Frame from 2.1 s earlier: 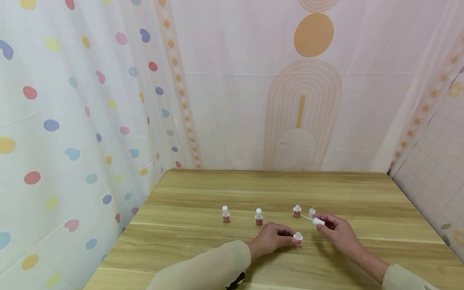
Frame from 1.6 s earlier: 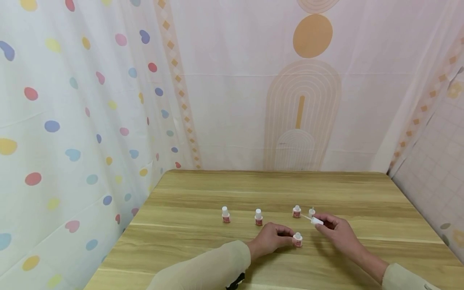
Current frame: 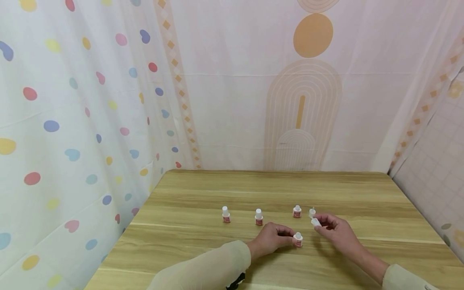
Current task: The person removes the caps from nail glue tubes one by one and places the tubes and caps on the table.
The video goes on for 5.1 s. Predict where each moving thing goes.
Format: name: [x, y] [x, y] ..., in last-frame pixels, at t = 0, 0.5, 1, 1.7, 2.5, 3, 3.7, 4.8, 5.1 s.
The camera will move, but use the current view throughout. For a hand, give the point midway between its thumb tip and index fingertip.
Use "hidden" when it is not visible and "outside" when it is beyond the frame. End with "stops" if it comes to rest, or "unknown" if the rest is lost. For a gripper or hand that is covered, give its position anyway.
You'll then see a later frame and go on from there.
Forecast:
white nail glue cap with brush: [315, 222] [315, 222] [316, 222] [316, 225] [316, 233] [316, 237] stops
right hand: [302, 220] [302, 221] [301, 221] [301, 224] [302, 234] [302, 238] stops

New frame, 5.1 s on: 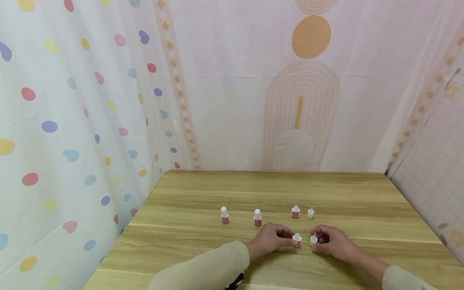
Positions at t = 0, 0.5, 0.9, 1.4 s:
left hand: [286, 239] [283, 234] [274, 224] [252, 194]
right hand: [298, 239] [304, 226] [304, 200] [273, 190]

